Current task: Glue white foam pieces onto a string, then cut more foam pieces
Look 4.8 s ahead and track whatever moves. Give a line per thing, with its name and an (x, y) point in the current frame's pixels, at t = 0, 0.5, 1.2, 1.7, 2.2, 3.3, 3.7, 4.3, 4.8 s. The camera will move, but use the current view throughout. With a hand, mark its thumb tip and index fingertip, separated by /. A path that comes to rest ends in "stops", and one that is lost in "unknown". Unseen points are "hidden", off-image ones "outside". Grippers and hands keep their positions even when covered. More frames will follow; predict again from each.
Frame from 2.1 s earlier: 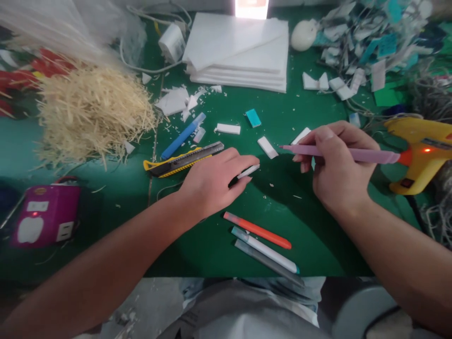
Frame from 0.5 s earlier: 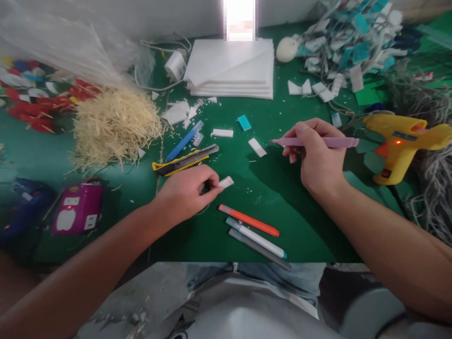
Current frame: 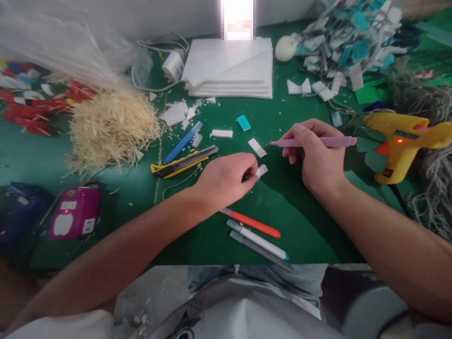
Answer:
pink marker pen: (314, 142) (312, 143) (310, 147) (302, 153) (289, 158) (287, 159) (287, 155) (291, 152) (290, 151)
small white foam strip: (260, 172) (247, 181) (232, 148) (248, 165) (247, 165) (247, 163) stops
left hand: (246, 176)/(245, 176) (241, 189)/(237, 193) (226, 158)/(226, 162) (237, 165)/(238, 168) (238, 166)/(243, 164) (238, 161)/(242, 165) (238, 165)/(242, 165) (240, 163)/(245, 161) (242, 165)/(246, 159)
right hand: (287, 119)/(288, 143) (285, 122)/(286, 143) (277, 126)/(283, 146) (273, 140)/(273, 154) (262, 150)/(267, 161) (261, 152)/(264, 165) (259, 145)/(266, 158) (262, 140)/(267, 157) (259, 139)/(267, 156)

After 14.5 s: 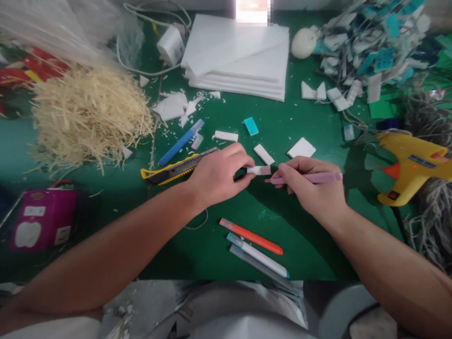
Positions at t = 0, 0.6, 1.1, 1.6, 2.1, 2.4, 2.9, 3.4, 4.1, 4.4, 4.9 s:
pink marker pen: (303, 179) (302, 176) (301, 177) (302, 174) (303, 171) (298, 170) (296, 170) (300, 177) (298, 171) (299, 174) (300, 176)
right hand: (275, 164)/(275, 176) (274, 165)/(272, 175) (273, 166)/(273, 176) (271, 162)/(278, 171) (280, 158)/(284, 168) (279, 157)/(282, 169) (279, 158)/(279, 170) (278, 161)/(278, 176) (281, 158)/(278, 169) (280, 160)/(278, 174) (281, 160)/(278, 176)

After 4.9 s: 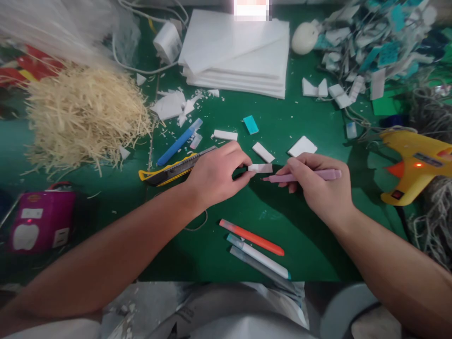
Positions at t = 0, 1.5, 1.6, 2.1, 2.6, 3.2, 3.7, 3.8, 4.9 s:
small white foam strip: (261, 169) (252, 173) stops
left hand: (252, 168)/(246, 168) (246, 173)/(264, 157) (245, 174)/(262, 155) (246, 172)/(264, 154) (246, 171)/(263, 154) (246, 171)/(262, 154) (247, 171)/(263, 151) stops
right hand: (281, 160)/(279, 176) (287, 150)/(286, 169) (286, 152)/(285, 170) (277, 159)/(278, 172) (277, 163)/(275, 173) (280, 162)/(276, 173) stops

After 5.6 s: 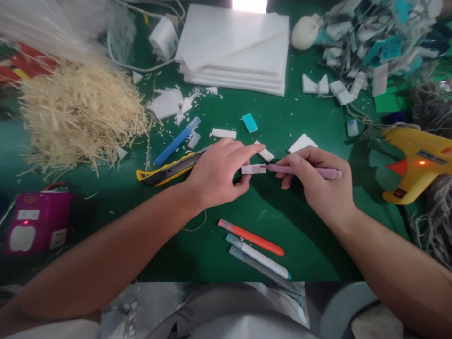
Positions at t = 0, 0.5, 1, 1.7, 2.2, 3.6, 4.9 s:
pink marker pen: (302, 170) (304, 173) (306, 175) (306, 175) (306, 174) (307, 172) (311, 167)
right hand: (281, 157)/(281, 173) (281, 156)/(281, 175) (282, 156)/(282, 174) (287, 157)/(283, 173) (284, 155)/(285, 173) (287, 154)/(286, 172) (294, 140)/(292, 166)

